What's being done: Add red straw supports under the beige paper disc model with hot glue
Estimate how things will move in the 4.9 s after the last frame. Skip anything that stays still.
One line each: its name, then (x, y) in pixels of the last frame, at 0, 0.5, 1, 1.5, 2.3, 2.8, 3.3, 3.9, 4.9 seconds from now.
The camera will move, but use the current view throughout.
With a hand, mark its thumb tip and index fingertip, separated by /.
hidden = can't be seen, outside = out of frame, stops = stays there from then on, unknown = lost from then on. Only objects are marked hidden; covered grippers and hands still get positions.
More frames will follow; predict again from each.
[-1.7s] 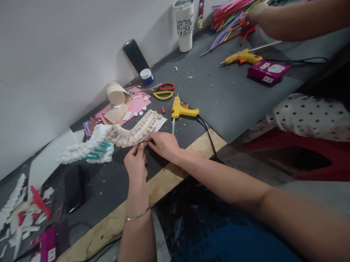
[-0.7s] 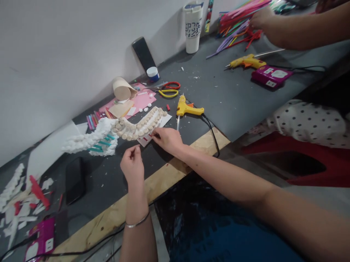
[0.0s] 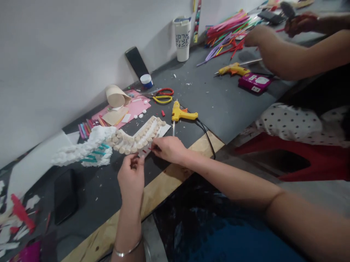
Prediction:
red and yellow handled scissors: (155, 95) (155, 95) (155, 95) (156, 97) (187, 139) (190, 153) (202, 104) stops
beige paper disc model on white base: (142, 138) (142, 138) (142, 138) (142, 138) (142, 138) (142, 138) (142, 138) (140, 136) (126, 122)
short red straw piece: (150, 148) (156, 161) (151, 160) (152, 156) (150, 153) (157, 158) (147, 163) hidden (115, 131)
left hand: (142, 156)/(139, 154) (157, 160)/(158, 162) (152, 160)/(152, 163) (158, 156)/(156, 162) (152, 152)/(153, 155) (157, 156)/(159, 161) (148, 164)/(147, 164) (146, 168)/(145, 170) (116, 133)/(115, 134)
right hand: (154, 149)/(153, 148) (160, 160)/(161, 162) (192, 105)/(190, 105) (164, 101)/(162, 97) (184, 160)/(184, 139) (182, 170)/(186, 153) (201, 110)/(201, 100) (165, 129)/(149, 120) (143, 129)/(137, 121)

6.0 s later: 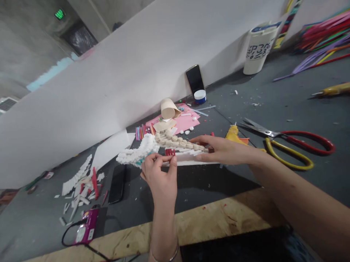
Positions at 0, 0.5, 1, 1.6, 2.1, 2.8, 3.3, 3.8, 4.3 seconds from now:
short red straw piece: (173, 153) (174, 154) (174, 154) (175, 154) (176, 155) (175, 153) (176, 153) (176, 153) (179, 165)
left hand: (173, 158)/(172, 159) (175, 158)/(174, 159) (175, 158)/(174, 159) (176, 157)/(175, 159) (177, 158)/(175, 161) (175, 157)/(174, 157) (176, 157)/(175, 153) (175, 157)/(175, 153) (182, 170)/(176, 166)

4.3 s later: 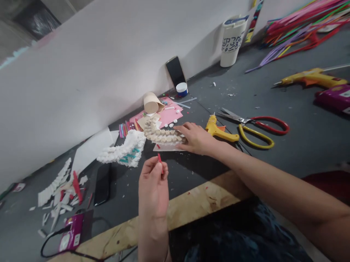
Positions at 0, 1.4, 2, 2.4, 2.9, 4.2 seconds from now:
red and yellow handled scissors: (249, 124) (259, 163) (215, 207) (216, 208) (216, 206) (220, 210)
beige paper disc model on white base: (166, 136) (173, 141) stops
short red straw piece: (159, 158) (175, 186) (178, 205) (181, 206) (181, 203) (184, 208)
left hand: (162, 162)/(157, 159) (174, 191)/(173, 189) (179, 212)/(175, 209) (181, 213)/(176, 210) (180, 211)/(177, 208) (185, 215)/(180, 211)
right hand: (178, 145)/(175, 129) (244, 182)/(233, 157) (207, 237)/(200, 197) (211, 248)/(204, 205) (215, 258)/(207, 206) outside/(217, 212)

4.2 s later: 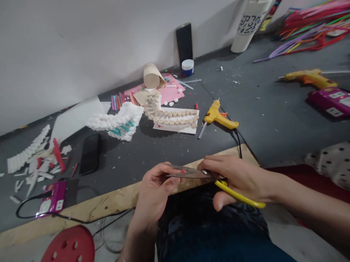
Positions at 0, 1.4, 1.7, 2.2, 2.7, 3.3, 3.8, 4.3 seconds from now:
red and yellow handled scissors: (214, 176) (238, 98) (231, 98) (235, 97) stops
short red straw piece: (182, 172) (165, 142) (161, 127) (160, 126) (158, 124) hidden hidden hidden
left hand: (182, 177)/(176, 175) (167, 144)/(165, 145) (163, 131)/(160, 131) (159, 130)/(156, 131) (158, 127)/(157, 127) (159, 128)/(159, 127) (160, 129)/(161, 129) (160, 129)/(162, 129)
right hand: (212, 214)/(208, 180) (234, 102)/(237, 94) (232, 100)/(231, 93) (176, 131)/(168, 108) (175, 128)/(168, 109) stops

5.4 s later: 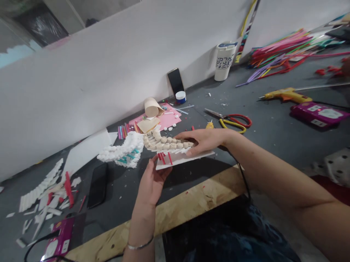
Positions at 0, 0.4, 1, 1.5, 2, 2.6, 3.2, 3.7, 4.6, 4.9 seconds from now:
red and yellow handled scissors: (226, 119) (226, 119) (226, 119) (226, 119) (226, 119) (226, 119) (226, 119) (226, 119) (222, 167) (220, 193)
beige paper disc model on white base: (172, 146) (171, 149) (168, 147) (170, 144) (169, 145) (165, 146) (164, 152) stops
short red straw piece: (170, 158) (170, 158) (170, 158) (170, 158) (170, 158) (170, 158) (190, 156) (185, 181) (183, 188) (183, 192)
left hand: (152, 157)/(158, 155) (157, 165)/(167, 158) (167, 163)/(168, 154) (172, 160)/(172, 153) (171, 161)/(172, 154) (170, 161)/(170, 155) (163, 170)/(163, 165) (183, 185)/(179, 177) (183, 191)/(186, 187) (182, 196)/(186, 192)
right hand: (187, 155)/(172, 140) (189, 158)/(172, 143) (193, 138)/(190, 136) (180, 152)/(181, 154) (180, 152)/(179, 154) (180, 154)/(179, 154) (190, 159)/(189, 159) (187, 180)/(186, 182) unknown

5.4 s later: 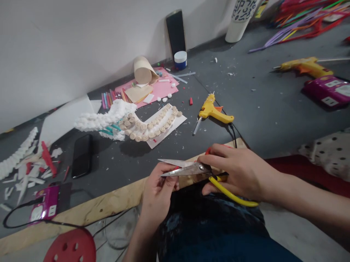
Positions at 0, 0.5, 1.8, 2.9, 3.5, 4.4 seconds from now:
left hand: (175, 171)/(178, 173) (177, 171)/(180, 175) (180, 173)/(184, 178) (180, 167)/(171, 170) (180, 169)/(173, 170) (181, 170)/(175, 168)
right hand: (200, 191)/(198, 166) (203, 197)/(200, 169) (204, 193)/(207, 173) (196, 196)/(198, 168) (197, 202)/(197, 168) (197, 205)/(198, 173)

